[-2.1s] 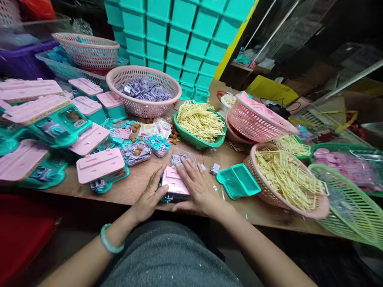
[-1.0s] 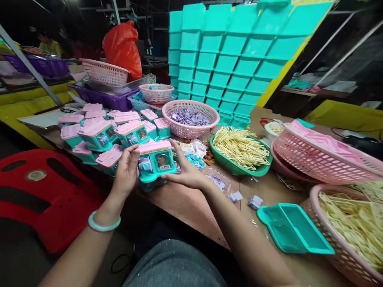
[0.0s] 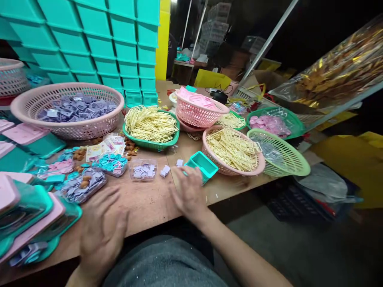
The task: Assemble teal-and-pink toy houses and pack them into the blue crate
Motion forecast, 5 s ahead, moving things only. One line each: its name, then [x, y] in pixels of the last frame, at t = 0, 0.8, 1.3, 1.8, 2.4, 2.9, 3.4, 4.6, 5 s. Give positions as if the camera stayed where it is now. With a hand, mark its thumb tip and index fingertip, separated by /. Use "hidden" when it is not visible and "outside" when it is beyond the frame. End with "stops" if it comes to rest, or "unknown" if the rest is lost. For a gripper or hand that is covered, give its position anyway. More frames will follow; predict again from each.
roofless teal toy house body: [202, 167] [129, 210] [140, 204] [145, 200] [147, 200] [144, 202] [143, 200] [124, 193] [124, 193]
left hand: [136, 211]/[130, 193] [109, 206]/[110, 196] [115, 203]/[115, 204] [132, 205]/[124, 202] [138, 207]/[127, 203] [135, 208]/[122, 191] [135, 207]/[131, 197] [87, 119]/[79, 117] unknown
right hand: [171, 187]/[171, 169] [147, 170]/[147, 172] [147, 176]/[145, 178] [143, 203]/[145, 210] [143, 205]/[144, 212] [144, 210]/[146, 210] [140, 207]/[141, 217] [85, 127]/[79, 115] [77, 120]/[76, 112]

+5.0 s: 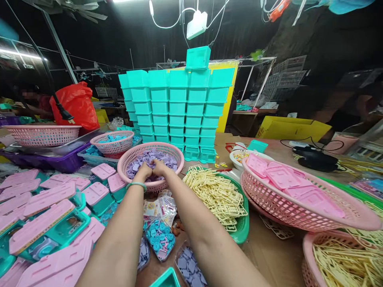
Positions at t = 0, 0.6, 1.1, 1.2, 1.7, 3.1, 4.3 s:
roofless teal toy house body: [166, 280] [166, 280] [166, 280] [166, 280] [166, 280] [166, 280] outside
handful of purple plastic parts: [152, 166] [242, 220] outside outside outside [241, 276] [229, 286]
right hand: [150, 173]/[151, 164] [240, 231]/[224, 212] outside outside outside/[258, 266] [223, 240]/[215, 237] outside

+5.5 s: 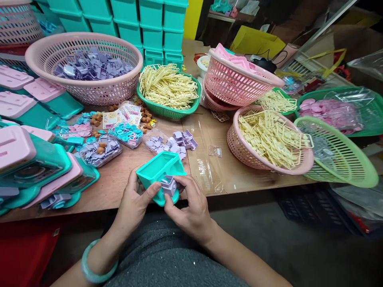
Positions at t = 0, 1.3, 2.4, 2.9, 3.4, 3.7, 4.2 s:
purple plastic chute piece: [169, 187] [166, 192] [177, 200] [174, 200] [162, 200] [157, 196] [152, 190]
left hand: [160, 179]/[152, 172] [168, 197]/[141, 167] [167, 202]/[150, 173] [174, 207]/[151, 170] [164, 206]/[143, 170] [159, 202]/[140, 170] [152, 194]/[137, 169]
right hand: [168, 193]/[171, 180] [170, 199]/[168, 190] [175, 206]/[176, 193] [174, 207]/[173, 195] [166, 200]/[172, 161] [160, 198]/[167, 162] [153, 195]/[164, 164]

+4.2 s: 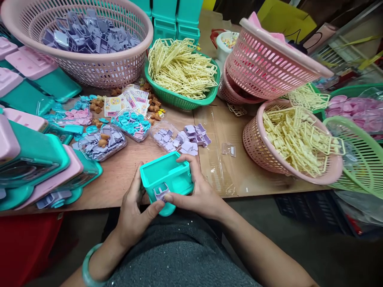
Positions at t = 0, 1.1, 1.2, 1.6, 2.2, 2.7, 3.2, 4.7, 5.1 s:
purple plastic chute piece: [162, 192] [171, 207] [173, 210] [171, 206] [163, 187] [161, 183] [168, 186] [165, 186] [167, 191]
left hand: [162, 198]/[143, 165] [169, 213]/[147, 172] [171, 214]/[150, 174] [169, 210]/[149, 170] [163, 188]/[153, 164] [163, 184]/[155, 164] [170, 197]/[151, 161] [167, 185]/[152, 161] [170, 189]/[154, 163]
right hand: [165, 201]/[176, 164] [173, 218]/[170, 197] [175, 216]/[172, 200] [175, 211]/[171, 192] [167, 189]/[166, 168] [165, 186]/[167, 168] [160, 192]/[166, 167] [167, 185]/[162, 168] [170, 188]/[170, 162]

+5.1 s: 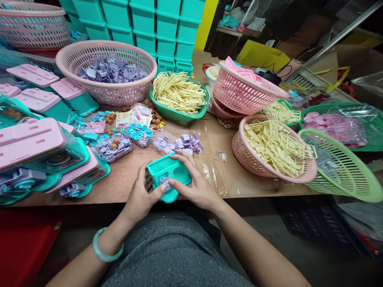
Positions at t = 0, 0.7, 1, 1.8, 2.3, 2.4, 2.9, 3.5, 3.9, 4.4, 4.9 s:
roofless teal toy house body: [169, 176] [165, 179] [165, 183] [164, 180] [163, 182] [164, 180] [160, 181] [151, 170] [148, 176] [154, 178] [157, 181]
purple plastic chute piece: [165, 183] [161, 199] [162, 201] [160, 198] [156, 187] [155, 179] [151, 178] [141, 168] [139, 175] [146, 174] [149, 177]
small brown bear figure: hidden hidden hidden hidden hidden hidden hidden hidden [156, 116] [165, 174] [169, 176]
clear plastic window cover: [220, 155] [220, 155] [220, 155] [220, 155] [220, 155] [219, 157] [214, 161] [193, 170] [193, 170] [194, 169] [199, 170]
left hand: [167, 181]/[155, 163] [159, 204]/[146, 162] [158, 204]/[151, 167] [160, 207]/[152, 167] [149, 169]/[149, 161] [150, 166]/[151, 162] [147, 171]/[149, 164] [132, 161]/[142, 163] [131, 165]/[140, 166] [138, 165]/[145, 170] [145, 167]/[148, 171]
right hand: [167, 179]/[168, 159] [169, 196]/[175, 154] [165, 203]/[170, 166] [164, 203]/[165, 178] [197, 163]/[196, 149] [217, 156]/[214, 149] [209, 165]/[210, 158] [154, 125]/[152, 123] [158, 122]/[152, 121] [200, 164]/[188, 162] [197, 170]/[200, 173]

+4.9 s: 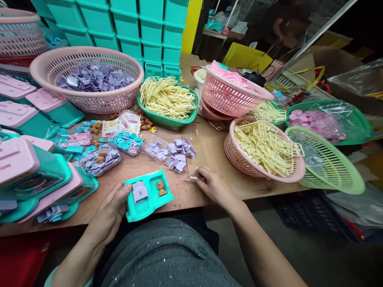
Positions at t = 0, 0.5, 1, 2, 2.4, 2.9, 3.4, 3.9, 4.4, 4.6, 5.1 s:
roofless teal toy house body: [148, 195] [150, 197] [151, 197] [150, 197] [150, 201] [141, 199] [120, 198] [123, 191] [123, 191] [123, 187] [129, 191]
purple plastic chute piece: [140, 191] [148, 195] [150, 195] [148, 195] [148, 203] [134, 196] [107, 198] [116, 190] [115, 190] [115, 185] [134, 188]
small brown bear figure: [161, 188] [165, 188] [166, 189] [165, 189] [161, 189] [154, 189] [131, 185] [132, 179] [132, 178] [131, 175] [143, 175]
clear plastic window cover: [193, 177] [177, 186] [177, 187] [175, 185] [166, 195] [157, 193] [137, 188] [140, 183] [139, 182] [139, 178] [148, 176]
tiny pink plastic piece: hidden hidden hidden hidden hidden hidden hidden hidden hidden [77, 131] [135, 189]
left hand: [134, 182]/[139, 184] [141, 185]/[137, 180] [142, 186]/[137, 178] [142, 187]/[138, 177] [141, 193]/[137, 175] [121, 180]/[130, 171] [92, 188]/[108, 178] [95, 182]/[109, 177] [97, 181]/[110, 178] [97, 180]/[110, 178] [117, 183]/[117, 176]
right hand: [191, 178]/[194, 181] [178, 176]/[185, 188] [176, 179]/[184, 191] [172, 188]/[172, 186] [161, 190]/[158, 171] [156, 187]/[151, 169] [126, 175]/[123, 163] [81, 140]/[77, 144] [79, 138]/[78, 141] [83, 135]/[83, 139] [138, 188]/[139, 196]

